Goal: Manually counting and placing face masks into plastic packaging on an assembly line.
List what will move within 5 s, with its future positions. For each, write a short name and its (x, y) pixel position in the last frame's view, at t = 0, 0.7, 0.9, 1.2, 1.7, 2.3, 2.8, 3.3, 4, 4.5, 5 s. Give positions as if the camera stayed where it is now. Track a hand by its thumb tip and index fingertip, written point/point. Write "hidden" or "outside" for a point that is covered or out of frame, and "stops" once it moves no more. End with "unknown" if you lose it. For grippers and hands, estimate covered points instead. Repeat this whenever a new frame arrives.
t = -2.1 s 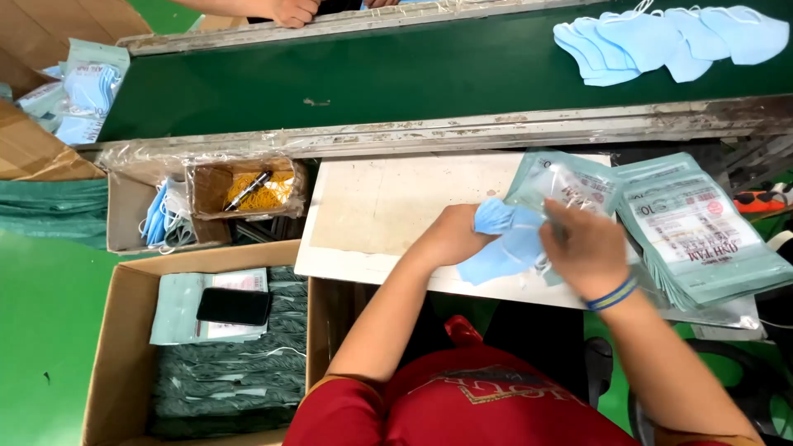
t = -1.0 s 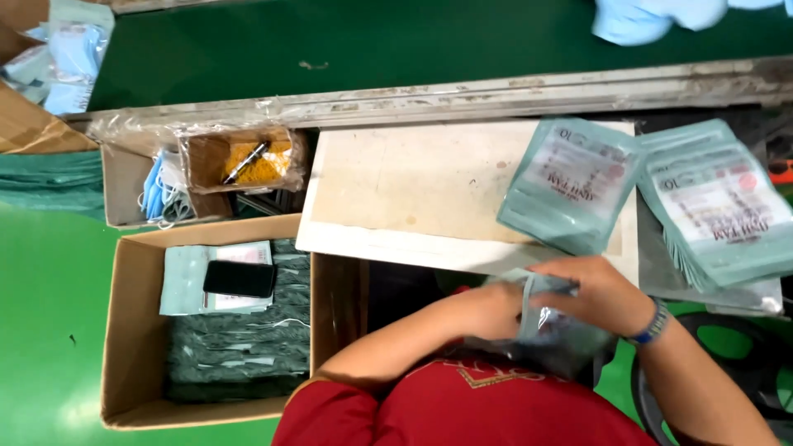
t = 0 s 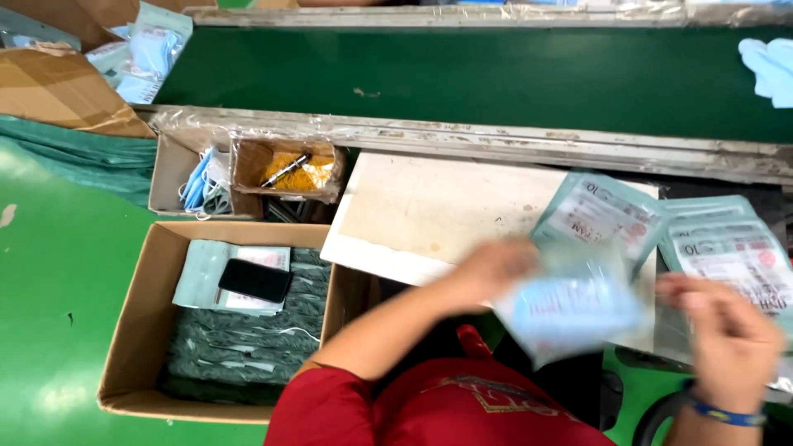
stack of blue face masks: (570, 310) (318, 30) stops
printed teal plastic pouch: (572, 304) (319, 42) stops
stack of blue face masks: (771, 68) (771, 68) (771, 68) (771, 68) (771, 68) (771, 68) (771, 68) (764, 49) (583, 48) (617, 70) (462, 206)
left hand: (539, 276)/(536, 269) (463, 210)/(459, 187) (463, 211)/(461, 190) (458, 218)/(455, 198) (456, 217)/(454, 195) (452, 216)/(448, 195) (453, 215)/(449, 195) (458, 217)/(454, 198) (519, 71)/(484, 77) (567, 118)/(562, 75) (459, 241)/(458, 193)
right hand: (691, 292)/(681, 289) (646, 269)/(666, 253) (640, 271)/(666, 255) (629, 274)/(656, 260) (620, 274)/(649, 261) (618, 275)/(651, 259) (653, 282)/(679, 264) (749, 81)/(775, 88) (572, 83)/(597, 73) (597, 102)/(612, 74) (475, 230)/(478, 209)

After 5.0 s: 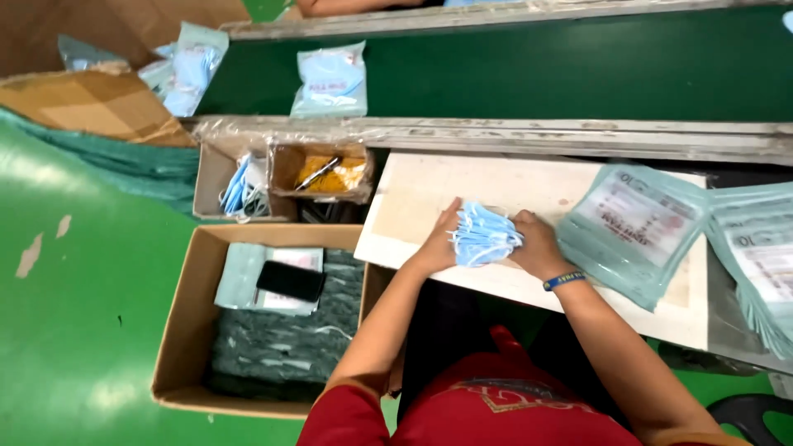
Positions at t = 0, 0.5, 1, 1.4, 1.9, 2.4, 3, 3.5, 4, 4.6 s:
stack of blue face masks: (484, 234) (496, 239) (502, 284) (606, 315) (611, 283) (560, 248) (569, 220) (608, 255) (629, 324) (624, 319)
printed teal plastic pouch: (636, 223) (636, 223) (636, 223) (641, 213) (664, 200) (672, 221) (663, 228) (602, 257) (623, 327) (622, 320)
left hand: (483, 263)/(479, 215) (485, 258)/(481, 231) (481, 282)/(505, 253) (592, 311)/(606, 289) (581, 281)/(595, 258) (551, 246)/(558, 232) (565, 233)/(568, 223) (585, 280)/(598, 271) (588, 320)/(612, 303) (608, 303)/(608, 291)
right hand: (499, 251)/(500, 230) (501, 258)/(505, 229) (599, 256)/(598, 247) (616, 261)/(626, 261) (636, 217)/(622, 214) (609, 237)/(603, 218) (568, 259)/(585, 217) (548, 320)/(551, 298) (624, 313)/(618, 288) (628, 309)/(629, 297)

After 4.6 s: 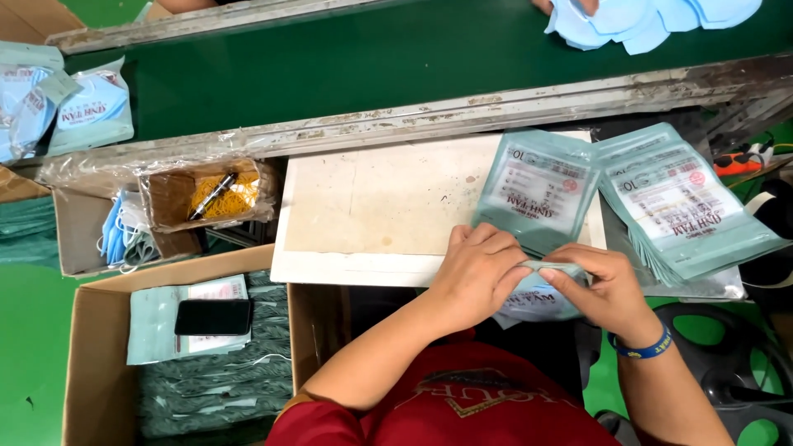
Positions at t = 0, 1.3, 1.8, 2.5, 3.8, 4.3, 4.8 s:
stack of blue face masks: (539, 295) (528, 342) (178, 51) stops
printed teal plastic pouch: (539, 292) (529, 332) (185, 53) stops
stack of blue face masks: hidden (680, 10) (680, 10) (680, 10) outside (503, 22) (477, 45)
left hand: (526, 276)/(525, 264) (509, 273)/(497, 268) (373, 205)/(351, 187) (381, 218)/(366, 201) (390, 235)/(375, 216) (481, 52)/(441, 67) (473, 117)/(467, 83)
right hand: (545, 276)/(544, 265) (604, 238)/(595, 237) (588, 221)/(594, 214) (578, 214)/(586, 211) (628, 38)/(659, 23) (520, 66)/(531, 54) (504, 116)/(506, 73)

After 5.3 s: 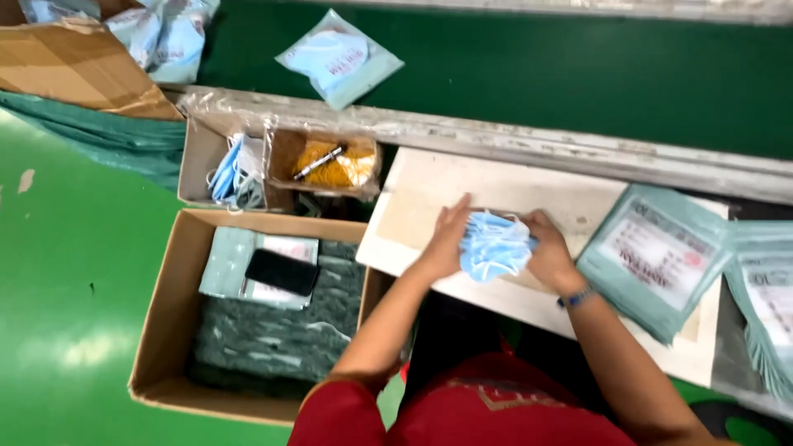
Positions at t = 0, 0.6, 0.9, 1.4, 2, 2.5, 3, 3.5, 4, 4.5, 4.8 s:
stack of blue face masks: (496, 244) (539, 246) (593, 310) (637, 372) (617, 360) (661, 314) (629, 280) (657, 377) (705, 427) (738, 404) (619, 202)
printed teal plastic pouch: (657, 254) (657, 254) (657, 254) (657, 254) (664, 254) (671, 261) (690, 269) (636, 360) (669, 398) (707, 384) (605, 197)
left hand: (485, 257)/(483, 217) (508, 273)/(506, 227) (526, 326)/(539, 296) (572, 366)/(584, 350) (582, 362)/(594, 336) (582, 301)/(594, 283) (586, 291)/(599, 282) (599, 355)/(594, 346) (624, 360)/(621, 348) (629, 338)/(610, 329) (494, 196)/(506, 195)
right hand: (506, 244)/(507, 227) (523, 263)/(521, 241) (568, 305)/(565, 284) (629, 313)/(637, 313) (634, 288)/(629, 270) (667, 293)/(649, 277) (598, 307)/(612, 271) (621, 357)/(622, 337) (639, 354)/(633, 346) (680, 337)/(669, 330) (760, 200)/outside

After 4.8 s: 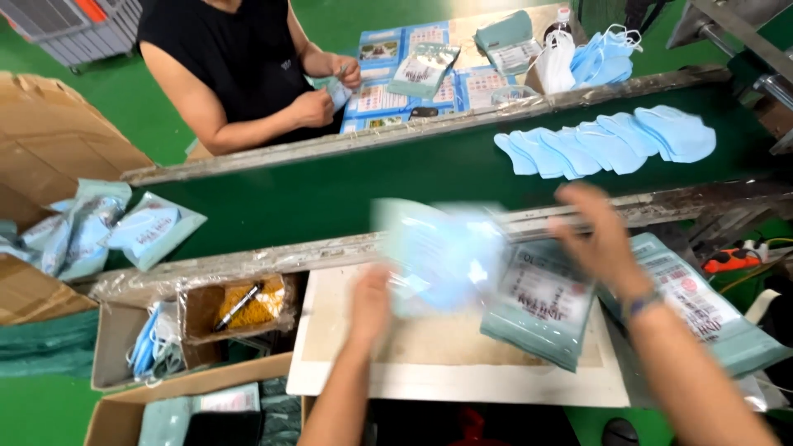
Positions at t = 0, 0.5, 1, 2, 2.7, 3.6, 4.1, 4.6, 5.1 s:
stack of blue face masks: (449, 258) (160, 201) stops
printed teal plastic pouch: (442, 256) (167, 200) stops
stack of blue face masks: (580, 146) (525, 156) (503, 166) (405, 347) (429, 323) (510, 382) (465, 329) (455, 323) (474, 302)
printed teal plastic pouch: (543, 301) (543, 301) (543, 301) (543, 301) (543, 301) (520, 270) (499, 276) (498, 279) (485, 294)
left hand: (380, 277)/(391, 273) (461, 240)/(434, 215) (506, 176)/(473, 163) (416, 355)/(407, 319) (433, 362)/(426, 321) (506, 399)/(519, 368) (458, 351)/(468, 331) (459, 321)/(459, 306) (468, 340)/(476, 322)
right hand: (551, 226)/(561, 193) (528, 182)/(551, 181) (523, 179)/(533, 172) (429, 324)/(436, 326) (442, 376)/(429, 352) (518, 312)/(517, 300) (511, 308)/(495, 293) (476, 318)/(473, 286) (464, 354)/(452, 320)

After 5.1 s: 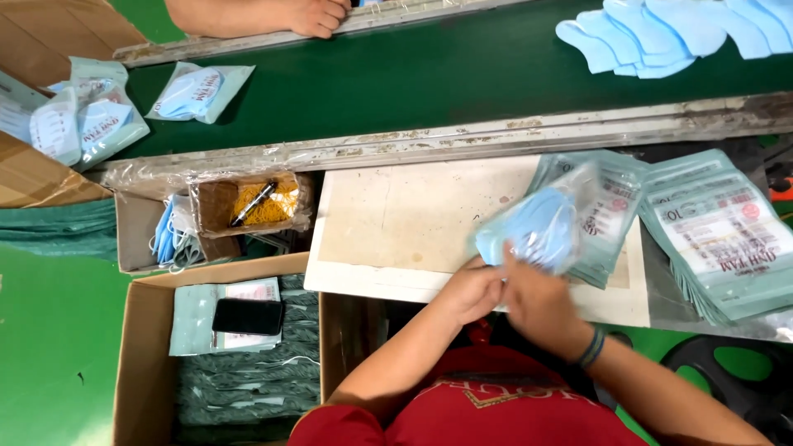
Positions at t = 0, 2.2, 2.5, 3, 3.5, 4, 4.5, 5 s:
stack of blue face masks: (533, 232) (413, 128) (212, 68) stops
printed teal plastic pouch: (545, 223) (404, 120) (210, 74) stops
stack of blue face masks: hidden hidden hidden hidden (660, 23) (660, 23) (672, 35) (523, 64)
left hand: (511, 267)/(522, 249) (372, 161)/(379, 163) (386, 214)/(379, 208) (403, 231)/(388, 215) (406, 234)/(392, 217) (409, 242)/(396, 225) (406, 254)/(392, 235) (434, 174)/(418, 158)

